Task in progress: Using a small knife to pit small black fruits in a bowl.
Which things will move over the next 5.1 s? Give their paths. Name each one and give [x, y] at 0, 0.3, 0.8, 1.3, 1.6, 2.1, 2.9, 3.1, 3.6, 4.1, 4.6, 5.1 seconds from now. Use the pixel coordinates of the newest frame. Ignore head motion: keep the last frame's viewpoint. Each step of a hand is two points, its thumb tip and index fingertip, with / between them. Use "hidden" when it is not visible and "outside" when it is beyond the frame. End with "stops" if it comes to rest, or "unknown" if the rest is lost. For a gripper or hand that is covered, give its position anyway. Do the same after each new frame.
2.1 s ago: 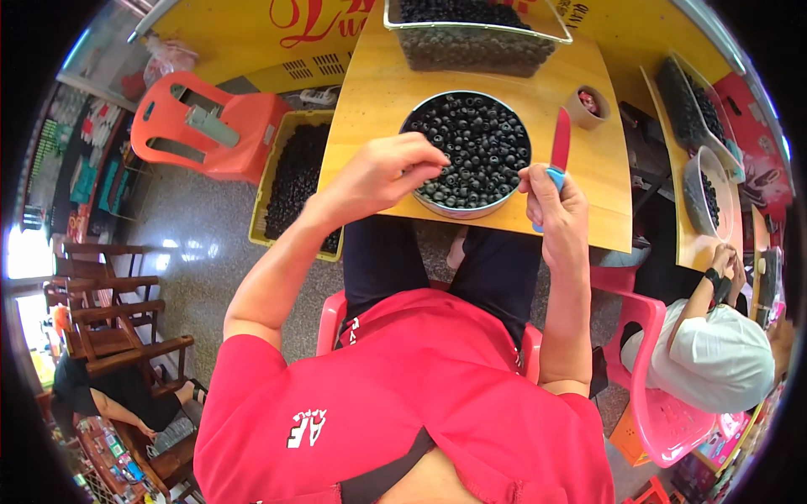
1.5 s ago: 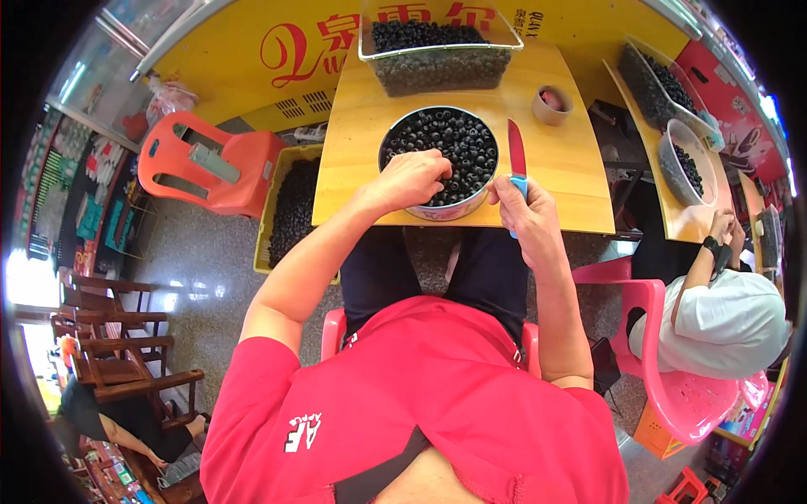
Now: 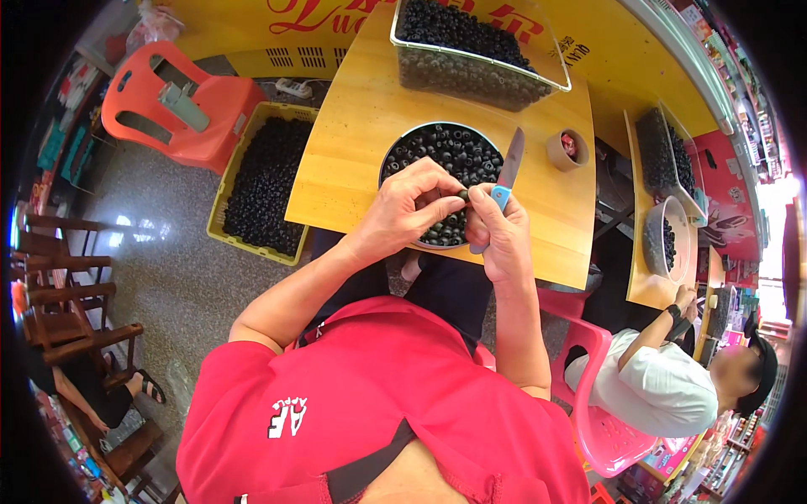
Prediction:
small knife with blue handle: [504, 184] [505, 183] [470, 196] [466, 193] [463, 186] [499, 181] [502, 190] [476, 203] [488, 204] [525, 204] [529, 202] [517, 200]
small black fruit: [463, 194] [461, 196] [457, 192] [455, 191] [454, 202] [454, 194] [454, 204] [451, 199] [453, 208] [340, 168] hidden hidden
left hand: [454, 203]/[456, 196] [454, 202]/[459, 195] [453, 192]/[457, 187] [451, 190]/[452, 185] [448, 201]/[452, 194] [441, 203]/[453, 189] [445, 212]/[452, 201] [444, 210]/[451, 198] [443, 217]/[452, 204] [336, 179]/[337, 167] [242, 193]/[232, 186] [406, 210]/[416, 199]
right hand: [478, 191]/[473, 194] [480, 191]/[475, 190] [471, 202]/[479, 194] [471, 200]/[478, 194] [471, 200]/[475, 193] [471, 186]/[464, 191] [476, 199]/[468, 197] [466, 207]/[468, 203] [472, 209]/[457, 214] [504, 209]/[491, 210] [512, 205]/[499, 204] [499, 203]/[488, 204]

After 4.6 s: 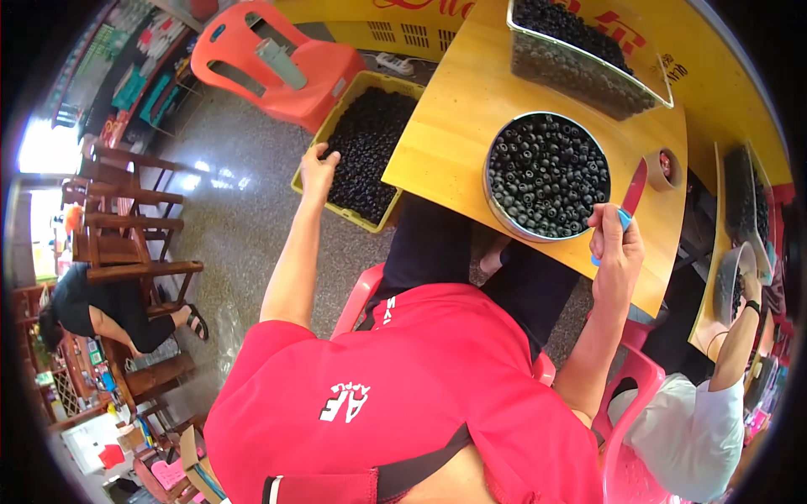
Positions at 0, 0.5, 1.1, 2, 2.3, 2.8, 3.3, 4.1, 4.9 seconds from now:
small knife with blue handle: [627, 210] [616, 206] [606, 199] [602, 192] [608, 196] [604, 194] [601, 191] [567, 196] [603, 198]
small black fruit: hidden hidden [553, 173] [559, 188] [568, 190] [560, 194] stops
left hand: [336, 152]/[326, 143] [509, 192]/[520, 184] [546, 182]/[558, 171] [552, 200]/[578, 171] [560, 198]/[569, 180] [553, 202]/[559, 188] [551, 201]/[558, 193] [555, 188]/[561, 180] [552, 195]/[563, 189]
right hand: [610, 209]/[597, 206] [599, 204]/[588, 204] [589, 199]/[577, 197] [578, 191]/[571, 187] [583, 193]/[577, 188] [579, 193]/[573, 197] [579, 191]/[572, 190] [569, 205]/[579, 197] [572, 198]/[577, 197]

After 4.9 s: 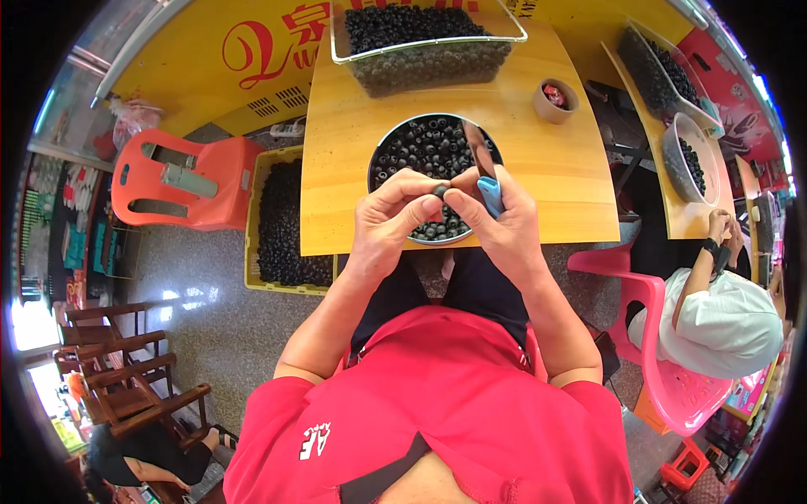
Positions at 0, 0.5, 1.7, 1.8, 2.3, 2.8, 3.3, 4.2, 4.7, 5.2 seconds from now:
small knife with blue handle: [485, 174] [488, 167] [500, 165] [496, 163] [476, 165] [483, 163] [481, 162] [471, 170] [469, 175] [507, 165]
small black fruit: [440, 192] [399, 206] hidden hidden hidden hidden hidden hidden hidden hidden
small black fruit: hidden hidden hidden hidden [434, 184] [441, 178] [441, 185] [441, 189] [435, 207] hidden
left hand: [434, 202]/[442, 189] [389, 216]/[384, 197] [399, 215]/[393, 204] [403, 210]/[399, 200] [433, 195]/[440, 172] [439, 190]/[439, 178] [437, 192]/[439, 182] [432, 195]/[437, 184] [427, 218]/[432, 202] [284, 248]/[278, 250]
right hand: [454, 193]/[461, 188] [467, 182]/[466, 187] [480, 175]/[475, 178] [477, 176]/[473, 178] [448, 179]/[448, 180] [456, 176]/[455, 179] [458, 174]/[456, 181] [466, 182]/[471, 175] [453, 189]/[450, 200] [488, 173]/[480, 182]

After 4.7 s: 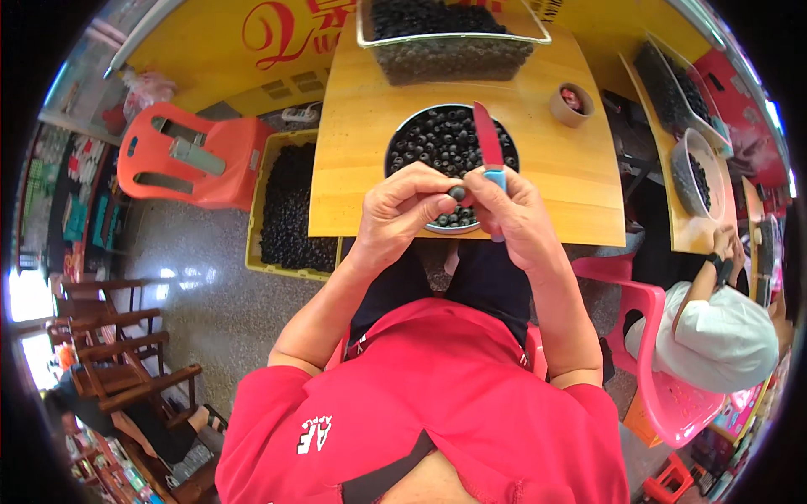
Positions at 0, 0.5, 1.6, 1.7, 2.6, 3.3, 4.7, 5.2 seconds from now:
small knife with blue handle: [493, 165] [529, 161] [509, 165] [507, 165] [522, 159] [515, 158] [481, 172] [505, 167]
small black fruit: hidden hidden [449, 182] [450, 178] [480, 170] [473, 178] [466, 189] [467, 185]
left hand: [447, 203]/[455, 187] [291, 227]/[284, 229] [437, 191]/[443, 181] [441, 184]/[447, 174] [474, 179]/[481, 162] [470, 190]/[474, 176] [463, 195]/[466, 184] [463, 198]/[467, 178]
right hand: [476, 177]/[472, 188] [510, 166]/[501, 175] [491, 172]/[485, 174] [487, 174]/[481, 174] [492, 171]/[488, 169] [488, 170]/[486, 162] [495, 183]/[496, 174] [480, 180]/[475, 186]

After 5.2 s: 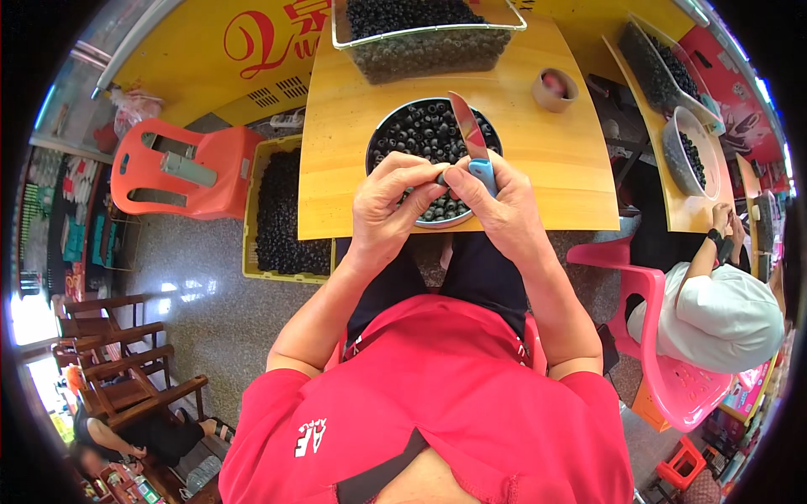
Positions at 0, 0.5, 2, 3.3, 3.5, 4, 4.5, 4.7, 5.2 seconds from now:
small knife with blue handle: [479, 156] [511, 152] [489, 152] [487, 150] [465, 166] [453, 170] [474, 155] [474, 154] [444, 175]
small black fruit: [443, 178] [282, 185] hidden hidden hidden hidden hidden hidden hidden
small black fruit: hidden hidden [438, 161] [450, 166] [444, 163] [439, 169] [439, 172] [441, 181] [433, 172]
left hand: [440, 192]/[442, 171] [285, 190]/[278, 186] [433, 171]/[440, 157] [443, 175]/[447, 161] [436, 172]/[438, 160] [434, 176]/[434, 166] [433, 183]/[436, 166] [433, 191]/[439, 174] [426, 179]/[428, 165]
right hand: [454, 171]/[451, 178] [491, 161]/[484, 166] [472, 162]/[467, 166] [466, 160]/[462, 162] [464, 171]/[469, 164] [464, 175]/[464, 164] [450, 168]/[446, 175] [456, 164]/[447, 181] [449, 184]/[453, 172]

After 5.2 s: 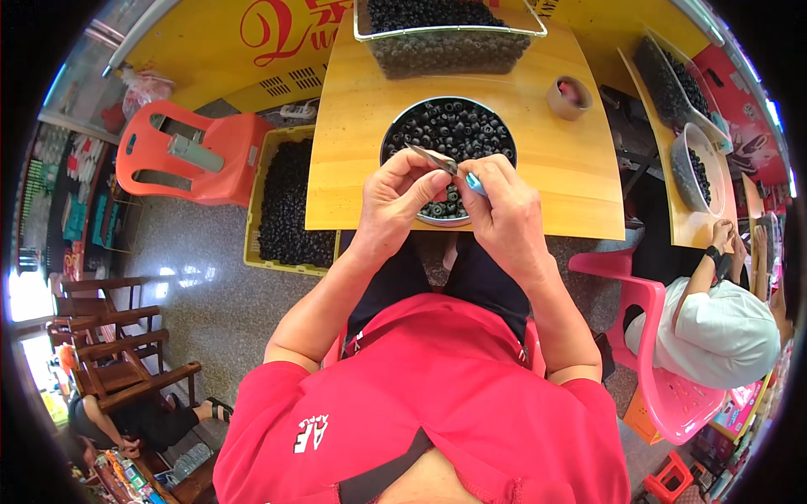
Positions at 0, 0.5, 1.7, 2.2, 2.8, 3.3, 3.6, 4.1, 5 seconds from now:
small knife with blue handle: [459, 173] [467, 155] [486, 152] [499, 152] [505, 150] [500, 150] [467, 166] [474, 157] [505, 151]
small black fruit: [448, 169] [401, 158] hidden hidden hidden hidden hidden hidden hidden
small black fruit: hidden hidden hidden [452, 149] [466, 160] [461, 163] [456, 164] [460, 179] [371, 155]
left hand: [441, 175]/[443, 162] [393, 169]/[395, 155] [402, 184]/[405, 177] [439, 151]/[445, 137] [459, 170]/[462, 152] [453, 172]/[459, 158] [451, 170]/[451, 162] [452, 185]/[458, 174] [368, 169]/[365, 154]
right hand: [463, 182]/[468, 171] [478, 165]/[479, 159] [486, 161]/[491, 157] [481, 160]/[476, 156] [480, 160]/[475, 160] [480, 159]/[474, 163] [479, 175]/[481, 165] [485, 169]/[487, 160] [484, 162]/[475, 169]

